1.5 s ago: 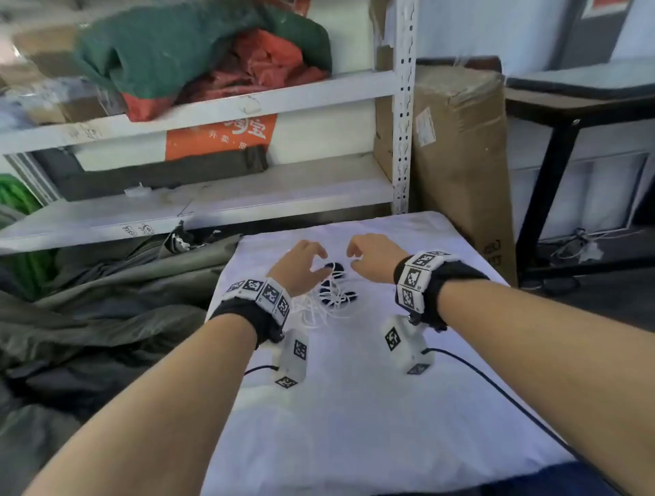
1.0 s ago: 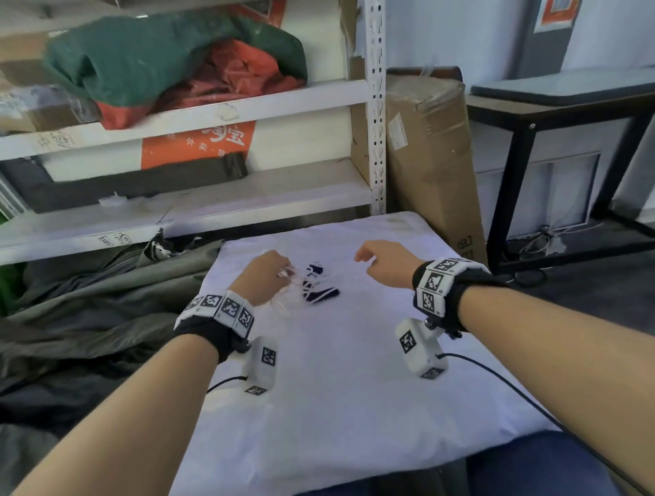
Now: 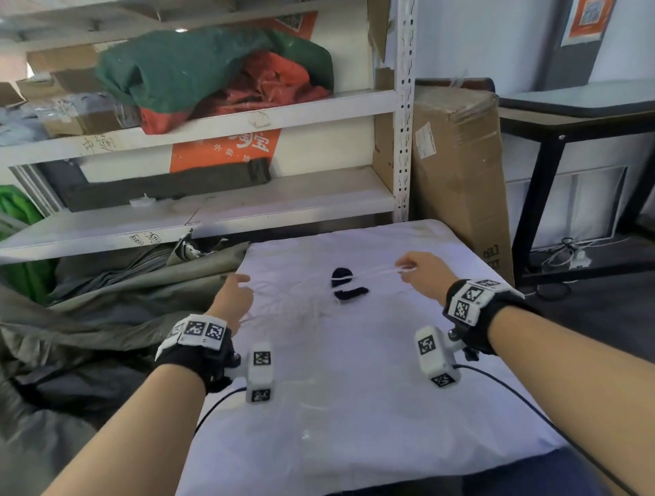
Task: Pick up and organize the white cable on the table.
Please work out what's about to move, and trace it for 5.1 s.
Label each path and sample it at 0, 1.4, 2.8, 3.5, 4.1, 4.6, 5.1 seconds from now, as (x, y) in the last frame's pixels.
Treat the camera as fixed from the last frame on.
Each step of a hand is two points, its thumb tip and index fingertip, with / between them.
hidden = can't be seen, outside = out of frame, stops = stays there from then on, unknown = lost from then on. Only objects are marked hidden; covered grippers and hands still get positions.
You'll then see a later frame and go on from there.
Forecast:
white cable: (302, 291) (305, 313) (322, 326) (333, 320) (334, 329) (327, 328) (330, 334)
left hand: (248, 297)/(250, 281) (316, 264)/(315, 259) (269, 271)/(261, 220) (318, 247)/(324, 209) (314, 223)/(312, 252) (326, 273)/(321, 278) (348, 310)/(350, 313)
right hand: (404, 273)/(396, 269) (331, 268)/(328, 279) (382, 252)/(367, 259) (375, 259)/(365, 258) (369, 198)/(365, 199) (427, 211)/(423, 205) (375, 268)/(359, 270)

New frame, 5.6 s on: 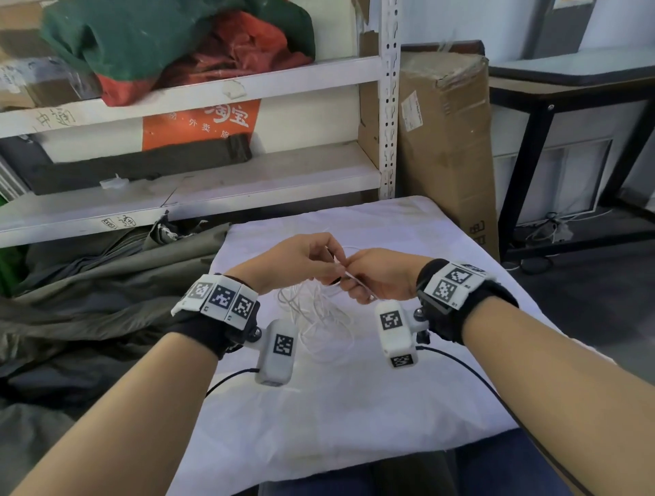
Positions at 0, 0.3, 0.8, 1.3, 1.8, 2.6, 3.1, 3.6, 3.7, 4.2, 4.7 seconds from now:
white cable: (317, 312) (316, 311) (324, 292) (299, 263) (295, 273) (330, 257) (374, 269) (380, 268) (377, 267) (333, 248) (304, 274)
black strap roll: (328, 263) (328, 263) (328, 263) (328, 263) (328, 263) (341, 239) (383, 201) (414, 243) stops
left hand: (343, 270)/(342, 265) (339, 263)/(346, 255) (309, 282)/(308, 273) (278, 231)/(292, 233) (272, 231)/(278, 236) (337, 241)/(321, 246) (375, 202)/(370, 196) (390, 243)/(403, 222) (383, 237)/(396, 218) (358, 224)/(357, 235) (312, 232)/(323, 229)
right hand: (340, 274)/(327, 286) (333, 258)/(338, 280) (386, 186)/(381, 191) (445, 213)/(447, 214) (409, 227)/(396, 227) (399, 253)/(400, 260) (394, 269)/(400, 277) (407, 278)/(396, 283) (402, 278)/(396, 288) (359, 212)/(361, 222) (344, 248)/(341, 252)

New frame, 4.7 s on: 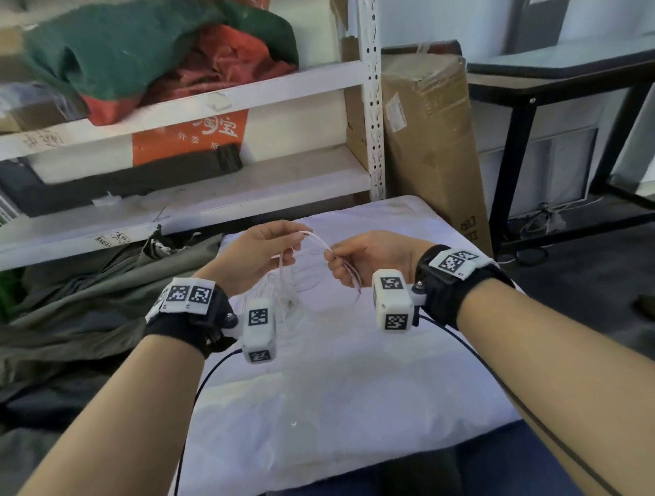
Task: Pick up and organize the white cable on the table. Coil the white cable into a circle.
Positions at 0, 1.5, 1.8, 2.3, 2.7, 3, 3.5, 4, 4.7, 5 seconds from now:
white cable: (295, 281) (282, 316) (293, 309) (293, 316) (312, 297) (328, 289) (309, 288) (318, 292) (295, 284) (299, 283)
left hand: (300, 239)/(312, 236) (316, 300)/(321, 298) (320, 269)/(316, 269) (321, 265)/(321, 262) (298, 262)/(282, 273) (314, 284)/(312, 291) (265, 265)/(271, 266) (310, 275)/(309, 269) (234, 282)/(237, 270) (292, 245)/(287, 214)
right hand: (333, 254)/(330, 258) (342, 220)/(332, 230) (318, 267)/(310, 274) (313, 251)/(318, 279) (338, 226)/(332, 244) (345, 216)/(332, 232) (359, 208)/(346, 223) (367, 209)/(355, 226) (418, 223)/(403, 231) (365, 203)/(358, 221)

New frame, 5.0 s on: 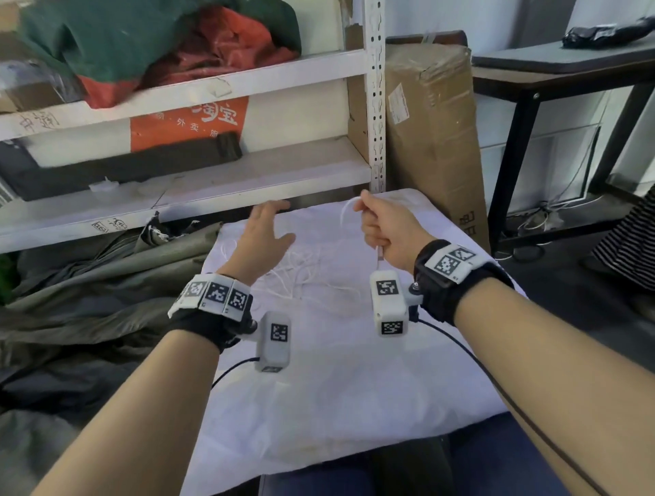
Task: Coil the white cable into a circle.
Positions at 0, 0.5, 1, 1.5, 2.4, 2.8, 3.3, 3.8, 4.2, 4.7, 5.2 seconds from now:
white cable: (297, 271) (291, 252) (291, 267) (286, 273) (284, 283) (305, 293) (281, 289) (290, 283) (308, 271) (299, 289) (298, 300)
left hand: (291, 234)/(287, 202) (290, 203)/(297, 208) (310, 219)/(318, 221) (295, 240)/(298, 245) (266, 265)/(266, 271) (295, 280)/(304, 285) (265, 245)/(272, 243) (288, 220)/(299, 231) (306, 226)/(314, 250) (294, 279)/(290, 301) (303, 295)/(294, 303)
right hand: (365, 193)/(357, 211) (346, 198)/(344, 221) (341, 214)/(338, 230) (338, 211)/(343, 224) (436, 204)/(428, 198) (352, 209)/(339, 209) (333, 244)/(333, 262) (320, 242)/(325, 258) (341, 186)/(346, 195) (406, 193)/(412, 186) (385, 197)/(372, 190)

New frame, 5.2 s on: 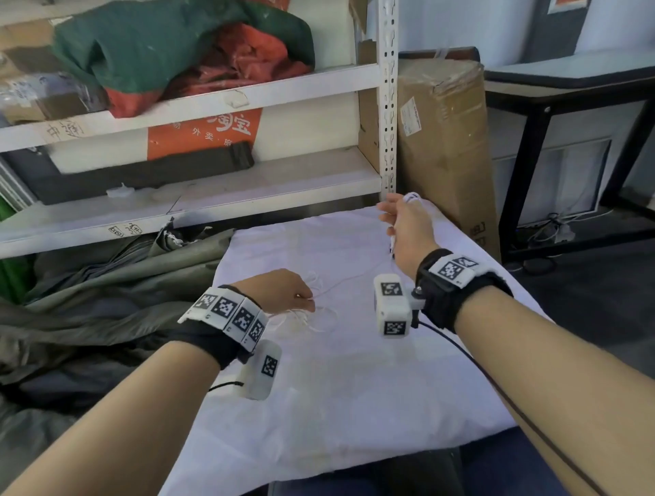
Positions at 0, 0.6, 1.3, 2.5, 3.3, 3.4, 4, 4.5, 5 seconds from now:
white cable: (312, 307) (310, 317) (313, 311) (298, 269) (299, 241) (294, 247) (307, 278) (313, 273) (317, 271)
left hand: (317, 302)/(308, 310) (347, 295)/(346, 297) (304, 292)/(303, 290) (261, 235)/(266, 204) (225, 227)/(234, 207) (214, 245)/(215, 227) (304, 241)/(299, 210) (312, 245)/(320, 230) (324, 247)/(326, 253)
right hand: (399, 207)/(387, 200) (339, 278)/(339, 287) (329, 254)/(338, 274) (375, 195)/(371, 216) (468, 203)/(444, 217) (483, 207)/(457, 218) (362, 207)/(362, 234) (341, 236)/(347, 256) (347, 235)/(342, 256)

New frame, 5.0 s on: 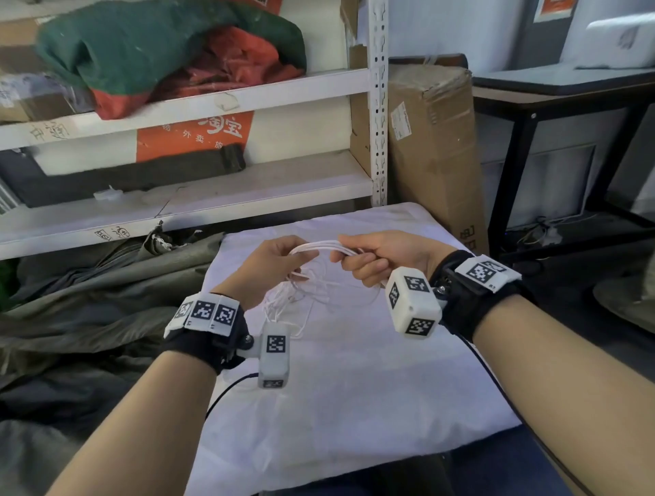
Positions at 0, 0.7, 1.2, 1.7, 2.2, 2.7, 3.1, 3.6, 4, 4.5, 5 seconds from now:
white cable: (307, 274) (305, 277) (307, 270) (310, 276) (311, 279) (298, 292) (323, 303) (327, 289) (318, 291) (313, 292) (309, 286)
left hand: (314, 250)/(316, 257) (299, 247)/(300, 255) (295, 234)/(306, 235) (306, 232)/(312, 229) (300, 282)/(296, 297) (281, 284)/(287, 291) (313, 304)/(325, 304) (331, 282)/(327, 277) (337, 278)/(345, 248) (312, 275)/(315, 271) (293, 258)/(308, 247)
right hand: (336, 239)/(332, 259) (348, 262)/(336, 271) (329, 250)/(322, 256) (328, 216)/(338, 237) (438, 163)/(435, 167) (465, 212)/(451, 212) (381, 223)/(371, 221) (322, 281)/(311, 287) (317, 249)/(334, 280) (336, 262)/(325, 284) (336, 262)/(335, 277)

